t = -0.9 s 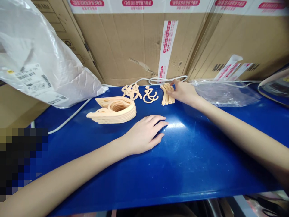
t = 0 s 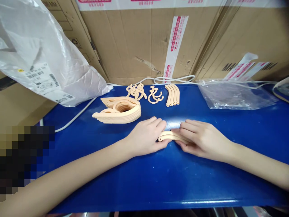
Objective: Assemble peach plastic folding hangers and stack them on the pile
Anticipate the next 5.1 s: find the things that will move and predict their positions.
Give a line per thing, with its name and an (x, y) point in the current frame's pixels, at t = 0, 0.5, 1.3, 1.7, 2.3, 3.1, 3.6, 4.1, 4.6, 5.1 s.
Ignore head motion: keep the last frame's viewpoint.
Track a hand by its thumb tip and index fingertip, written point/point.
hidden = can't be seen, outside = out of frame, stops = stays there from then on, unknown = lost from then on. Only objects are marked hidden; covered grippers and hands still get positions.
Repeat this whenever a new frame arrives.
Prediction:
pair of peach curved hanger arms: (176, 137) (176, 151) stops
peach plastic hanger hook: (156, 93) (156, 93) (156, 94) (158, 93) (163, 80) (156, 126) (152, 126) stops
left hand: (170, 140)/(162, 135) (161, 154)/(156, 150) (163, 152)/(155, 148) (163, 152)/(155, 148) (163, 151)/(155, 148) (164, 154)/(155, 148) (140, 94)/(131, 99) (137, 94)/(127, 95) (135, 94)/(129, 96) (132, 93)/(126, 93)
right hand: (178, 141)/(177, 137) (167, 104)/(164, 99) (160, 99)/(159, 98) (160, 97)/(160, 98) (166, 86)/(166, 88) (160, 136)/(161, 137) (161, 136)/(160, 134) (175, 129)/(172, 131) stops

